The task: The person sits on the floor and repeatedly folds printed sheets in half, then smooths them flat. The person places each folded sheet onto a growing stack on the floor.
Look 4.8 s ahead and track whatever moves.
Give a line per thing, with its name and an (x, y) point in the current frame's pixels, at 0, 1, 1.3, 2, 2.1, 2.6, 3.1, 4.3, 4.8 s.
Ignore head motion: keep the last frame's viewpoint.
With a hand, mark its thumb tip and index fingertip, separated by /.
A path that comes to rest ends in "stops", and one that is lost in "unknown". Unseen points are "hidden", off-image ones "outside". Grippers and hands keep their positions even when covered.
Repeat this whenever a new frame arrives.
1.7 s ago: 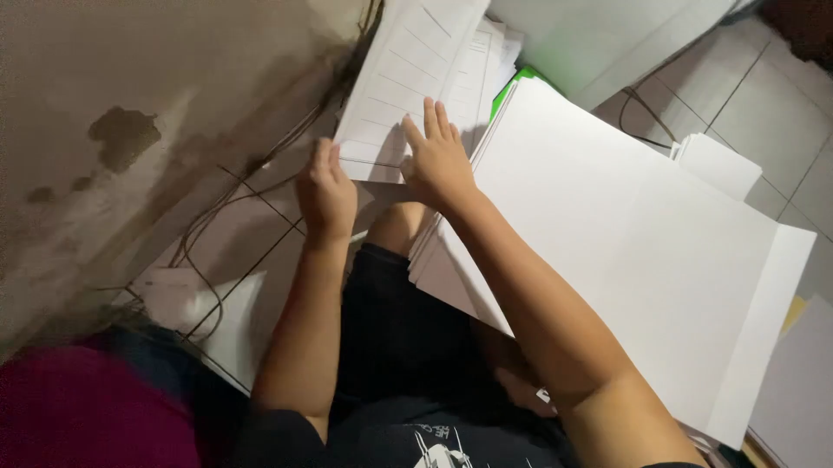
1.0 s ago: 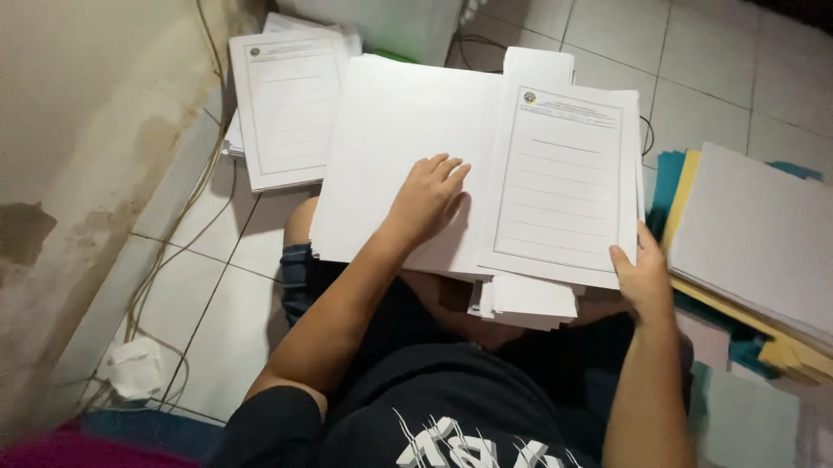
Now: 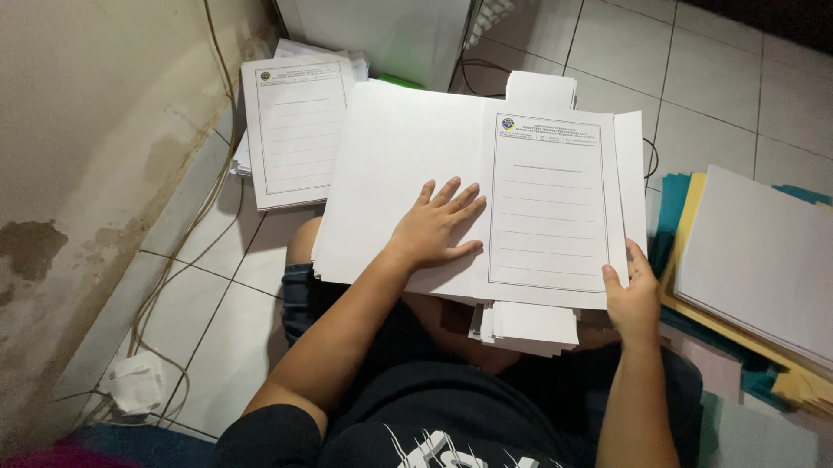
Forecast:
white folder with printed cover: (551, 204) (544, 205) (553, 192) (492, 196) (493, 198) (491, 200) (489, 195) (474, 189) (496, 194)
left hand: (482, 246)/(486, 200) (483, 254)/(481, 206) (486, 249)/(483, 203) (407, 139)/(367, 115) (459, 176)/(429, 138) (506, 180)/(507, 150) (504, 178)/(506, 150) (506, 175)/(500, 137) (512, 179)/(509, 145)
right hand: (608, 264)/(628, 238) (611, 263)/(625, 236) (661, 237)/(603, 208) (479, 274)/(481, 232) (479, 274)/(480, 233) (480, 268)/(490, 236) (554, 254)/(587, 230) (594, 137)/(611, 111) (598, 245)/(609, 218)

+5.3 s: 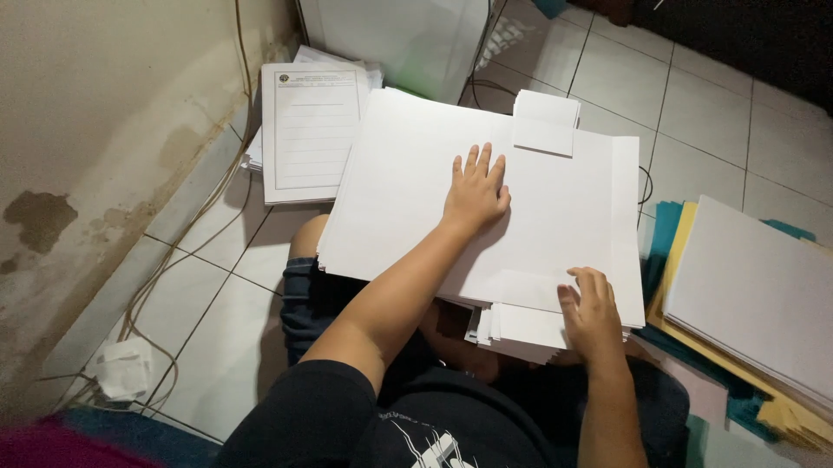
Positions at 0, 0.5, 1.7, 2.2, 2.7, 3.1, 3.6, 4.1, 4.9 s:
right hand: (559, 288)/(564, 275) (542, 272)/(552, 271) (502, 274)/(518, 247) (531, 172)/(565, 167) (511, 142)/(528, 122) (514, 137)/(532, 121) (505, 129)/(528, 121) (578, 207)/(618, 196) (570, 234)/(614, 219)

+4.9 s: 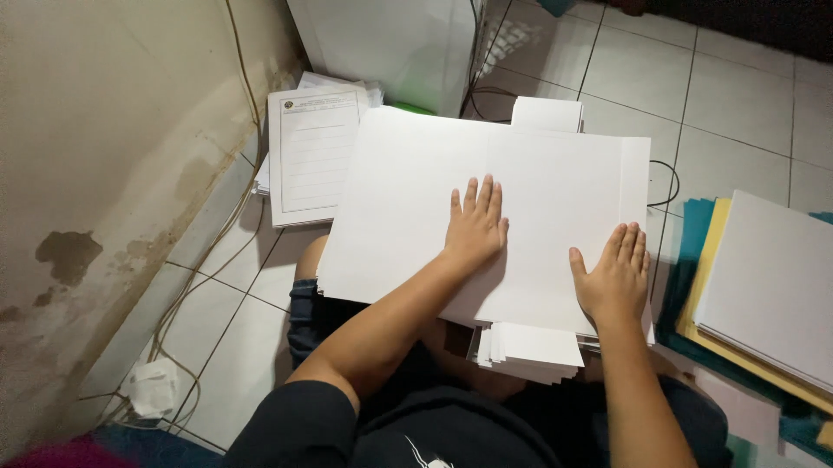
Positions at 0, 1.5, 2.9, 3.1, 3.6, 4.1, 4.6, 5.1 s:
white folder with printed cover: (488, 221) (488, 218) (512, 228) (513, 227) (506, 228) (499, 206) stops
left hand: (504, 220)/(499, 188) (489, 218)/(489, 190) (529, 246)/(532, 210) (527, 215)/(529, 182) (517, 181)/(511, 149) (325, 220)/(327, 209) (291, 235)/(291, 222) (283, 235)/(292, 224)
right hand: (573, 249)/(623, 229) (527, 225)/(546, 192) (610, 279)/(655, 253) (608, 281)/(654, 256) (602, 280)/(650, 259) (431, 244)/(467, 213) (362, 220)/(361, 211) (362, 219)/(361, 211)

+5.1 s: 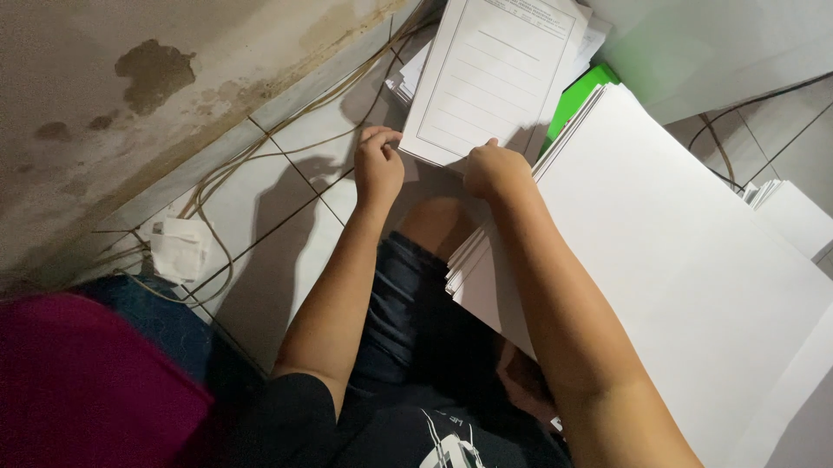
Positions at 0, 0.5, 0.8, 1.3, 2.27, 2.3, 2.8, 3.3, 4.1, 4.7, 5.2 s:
white folder with printed cover: (492, 78) (503, 70) (508, 72) (518, 81) outside (819, 336) (745, 330) (732, 328) (751, 344) (755, 352) (809, 343)
left hand: (388, 151)/(404, 144) (408, 159)/(401, 149) (405, 159)/(400, 150) (427, 132)/(432, 130) (736, 349)/(726, 334) (715, 334)/(718, 321) (668, 319)/(697, 295) (676, 340)/(700, 295) (664, 361)/(698, 295) (665, 333)/(687, 290) (681, 309)/(699, 290)
right hand: (486, 185)/(484, 169) (482, 195)/(487, 173) (483, 192)/(492, 167) (486, 194)/(489, 173) outside (822, 443)/outside (772, 418)/(806, 398) (759, 415)/(802, 396) (764, 423)/(807, 406) outside/(822, 436) (704, 376)/(733, 348)

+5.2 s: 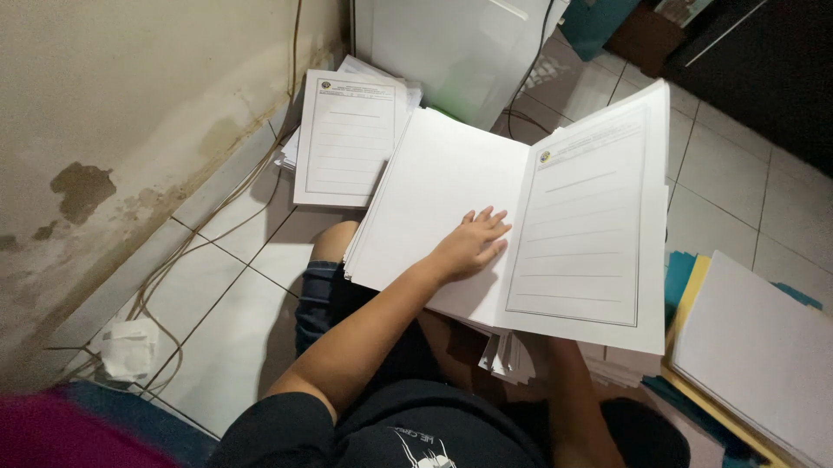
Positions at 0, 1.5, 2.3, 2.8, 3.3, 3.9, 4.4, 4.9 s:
white folder with printed cover: (586, 227) (513, 235) (510, 229) (507, 229) (510, 225) (506, 226) (514, 223) (513, 229)
left hand: (496, 239)/(508, 224) (532, 212)/(535, 187) (536, 216)/(534, 181) (537, 211)/(533, 178) (539, 208)/(532, 178) (531, 203)/(529, 176) stops
right hand: (531, 279)/(553, 256) (565, 286)/(592, 270) (607, 280)/(626, 259) (611, 239)/(629, 220) (611, 253)/(631, 233) (611, 201)/(629, 185) (572, 300)/(570, 300) (555, 330)/(563, 331)

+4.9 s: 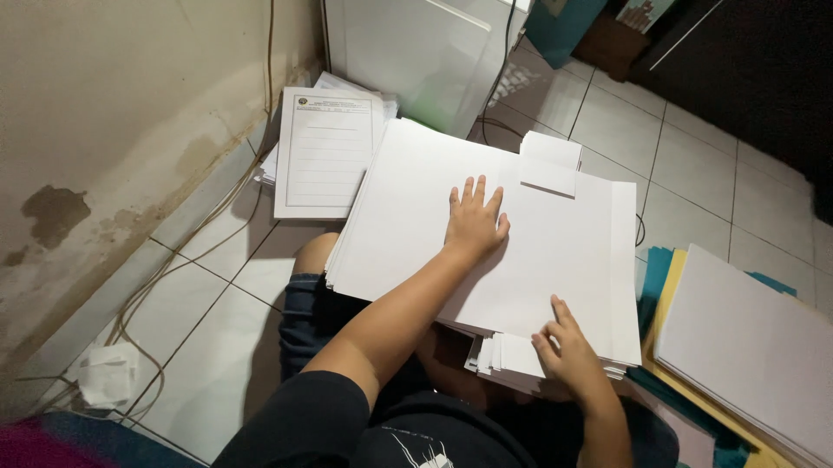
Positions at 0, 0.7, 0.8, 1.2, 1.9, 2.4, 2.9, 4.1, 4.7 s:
left hand: (503, 217)/(499, 188) (505, 213)/(502, 186) (504, 213)/(501, 185) (502, 212)/(500, 184) (502, 212)/(500, 186) (501, 213)/(495, 185) (505, 213)/(496, 183) (518, 217)/(508, 185) (532, 202)/(528, 169)
right hand: (534, 337)/(543, 337) (526, 250)/(564, 231) (522, 215)/(566, 206) (518, 176)/(556, 165) (507, 172)/(527, 152) (567, 253)/(609, 242) (533, 328)/(564, 263) (546, 303)/(591, 294) (558, 297)/(598, 282)

